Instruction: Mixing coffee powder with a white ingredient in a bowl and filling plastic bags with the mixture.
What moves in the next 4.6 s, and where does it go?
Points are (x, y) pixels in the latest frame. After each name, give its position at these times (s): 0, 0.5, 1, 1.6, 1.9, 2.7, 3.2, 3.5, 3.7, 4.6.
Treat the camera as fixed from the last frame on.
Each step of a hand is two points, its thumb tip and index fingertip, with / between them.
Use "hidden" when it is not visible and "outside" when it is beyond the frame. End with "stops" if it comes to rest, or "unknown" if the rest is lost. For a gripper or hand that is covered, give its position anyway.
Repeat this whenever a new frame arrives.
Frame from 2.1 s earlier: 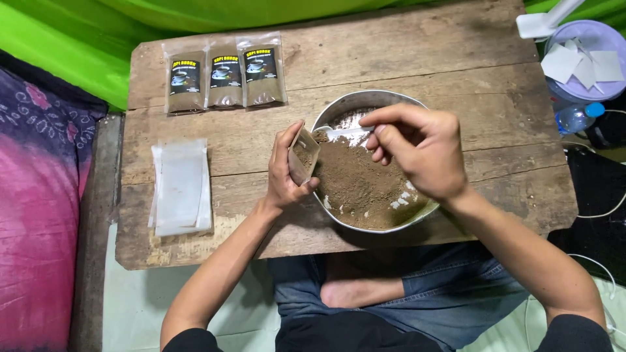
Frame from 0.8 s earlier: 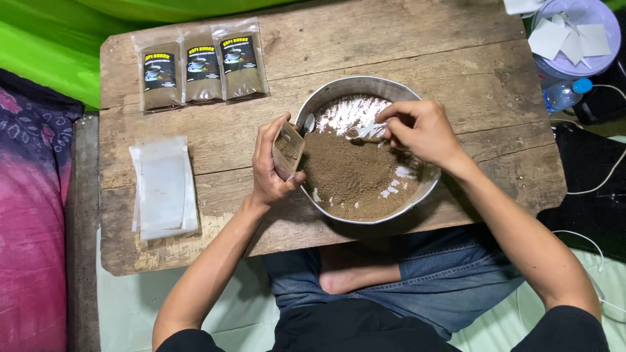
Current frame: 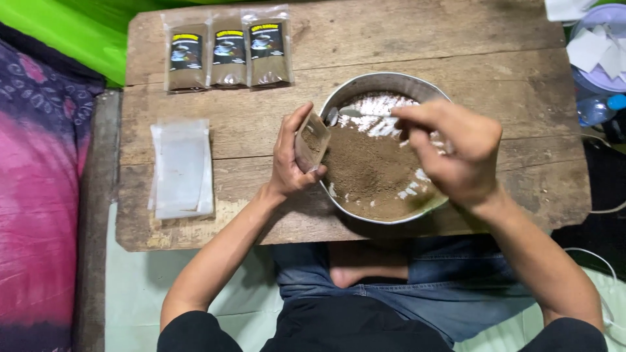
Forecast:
clear plastic pouch of coffee powder: (311, 143) (272, 127) (293, 135) (292, 140) (299, 136) (274, 132) (402, 121) (409, 128) (413, 127) (407, 129)
small white plastic spoon: (370, 113) (408, 133) (407, 134) (408, 138) (426, 143) (417, 153) hidden hidden hidden hidden
left hand: (331, 172)/(309, 103) (276, 128)/(267, 77) (318, 154)/(290, 99) (312, 152)/(293, 102) (326, 150)/(296, 101) (305, 150)/(266, 104) (410, 156)/(397, 106) (420, 158)/(419, 131) (420, 152)/(416, 129) (414, 151)/(414, 125)
right hand: (406, 124)/(392, 116) (442, 130)/(426, 125) (435, 133)/(420, 126) (432, 140)/(418, 133) (443, 141)/(431, 137) (421, 142)/(415, 138) (409, 166)/(410, 145) (412, 163)/(416, 160) (418, 160)/(423, 165) (413, 155)/(416, 155)

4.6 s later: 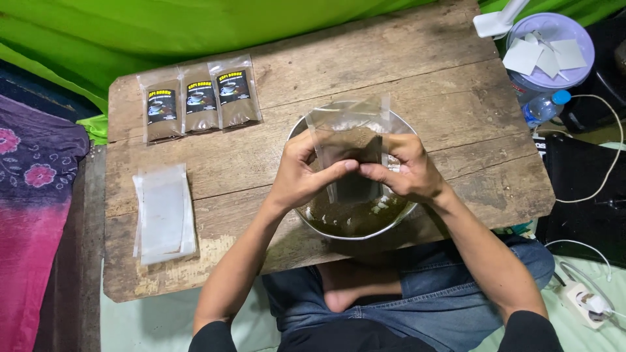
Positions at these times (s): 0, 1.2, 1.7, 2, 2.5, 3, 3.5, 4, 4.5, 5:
clear plastic pouch of coffee powder: (350, 149) (339, 149) (340, 130) (338, 118) (331, 92) (324, 90) (338, 84) (342, 87) (336, 101) (335, 120)
left hand: (357, 167)/(352, 144) (340, 149)/(336, 134) (340, 133)/(336, 119) (340, 118)/(337, 96) (341, 128)/(331, 120) (335, 146)/(328, 149) (332, 152)/(328, 160) (332, 143)/(326, 148) (332, 146)/(325, 142) (329, 157)/(337, 89)
right hand: (362, 171)/(366, 171) (343, 149)/(354, 162) (347, 132)/(348, 138) (339, 122)/(348, 128) (352, 122)/(365, 126) (346, 134)/(357, 140) (348, 144)/(356, 144) (349, 141)/(358, 138) (339, 146)/(354, 148) (338, 159)/(354, 162)

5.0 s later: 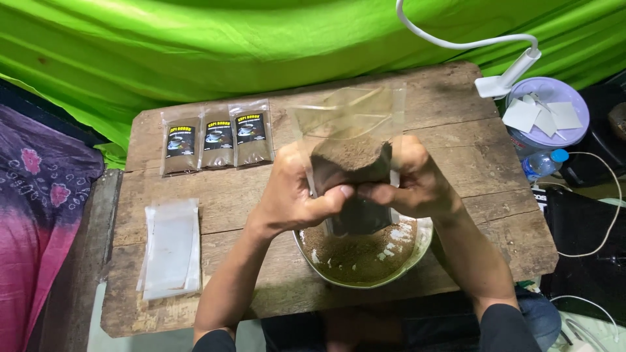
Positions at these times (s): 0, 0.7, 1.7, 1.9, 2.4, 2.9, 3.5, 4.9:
clear plastic pouch of coffee powder: (352, 159) (342, 166) (348, 166) (346, 161) (345, 157) (349, 155) (339, 150) (255, 198)
left hand: (345, 192)/(355, 134) (344, 190)/(340, 195) (348, 173)/(340, 154) (346, 167)/(338, 150) (343, 160)/(336, 133) (343, 165)/(334, 126) (335, 159)/(323, 126) (267, 207)/(237, 166)
right hand: (353, 195)/(368, 198) (357, 198)/(362, 196) (354, 181)/(344, 156) (356, 168)/(355, 161) (355, 162)/(357, 137) (359, 168)/(356, 133) (355, 164)/(349, 138) (395, 222)/(383, 212)

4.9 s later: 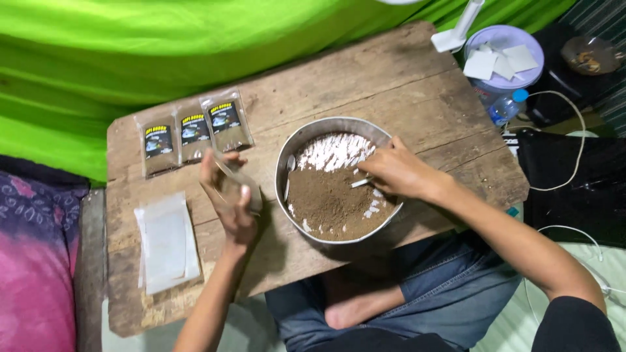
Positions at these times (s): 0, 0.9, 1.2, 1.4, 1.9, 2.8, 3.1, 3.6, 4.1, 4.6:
clear plastic pouch of coffee powder: (235, 176) (259, 187) (263, 186) (266, 193) stops
small white plastic spoon: (361, 182) (356, 177) (358, 171) (357, 168) (294, 166) (354, 166) (347, 172) (349, 162) (296, 173) (306, 161)
left hand: (248, 183)/(210, 148) (275, 221)/(250, 162) (280, 213)/(253, 161) (284, 217)/(255, 168) (289, 217)/(262, 166) (291, 210)/(262, 163) (292, 209)/(262, 163) (291, 210)/(262, 165) (295, 214)/(263, 163) (292, 217)/(260, 163)
right hand: (377, 178)/(364, 170) (369, 171)/(361, 172) (374, 165)/(366, 166) (375, 160)/(365, 159) (326, 160)/(312, 157) (372, 161)/(360, 161) (364, 171)/(353, 168) (372, 154)/(361, 153) (327, 167)/(312, 164) (336, 168)/(323, 161)

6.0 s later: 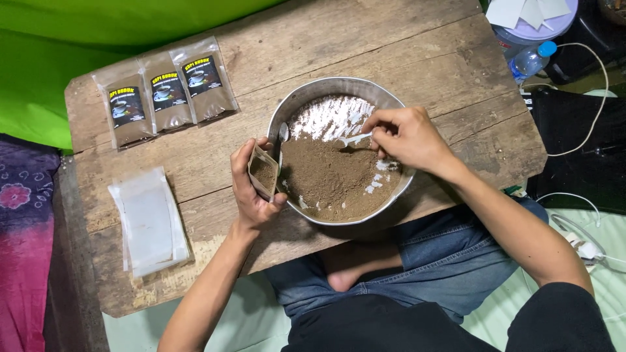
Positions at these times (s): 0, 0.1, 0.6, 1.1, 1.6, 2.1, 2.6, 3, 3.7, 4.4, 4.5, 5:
small white plastic spoon: (356, 138) (356, 137) (288, 152) (337, 125) (352, 132) (338, 140) (334, 143) (279, 158) (354, 134) (341, 142) (343, 140) (318, 148)
right hand: (377, 132)/(365, 133) (379, 131)/(366, 130) (327, 147)/(308, 142) (373, 124)/(357, 120) (377, 131)/(363, 134) (359, 135)/(347, 136) (362, 128)/(350, 128) (315, 150)/(296, 149) (378, 132)/(366, 130) (361, 137)/(350, 137) (364, 135)/(352, 135) (351, 137)/(338, 131)

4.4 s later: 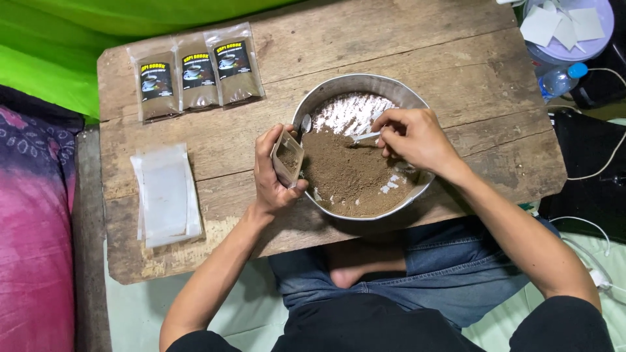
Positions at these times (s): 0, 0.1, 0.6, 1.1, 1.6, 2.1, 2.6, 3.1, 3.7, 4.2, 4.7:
small white plastic spoon: (366, 137) (368, 134) (348, 136) (299, 157) (376, 136) (363, 143) (368, 135) (309, 145) (368, 131) (353, 138) (357, 136)
right hand: (386, 134)/(376, 133) (390, 132)/(378, 131) (382, 129)/(370, 122) (334, 174)/(319, 162) (400, 136)/(390, 133) (381, 140)/(371, 139) (393, 130)/(381, 127) (351, 170)/(336, 148) (393, 128)/(381, 126) (375, 135)/(364, 135) (376, 134)/(366, 132)

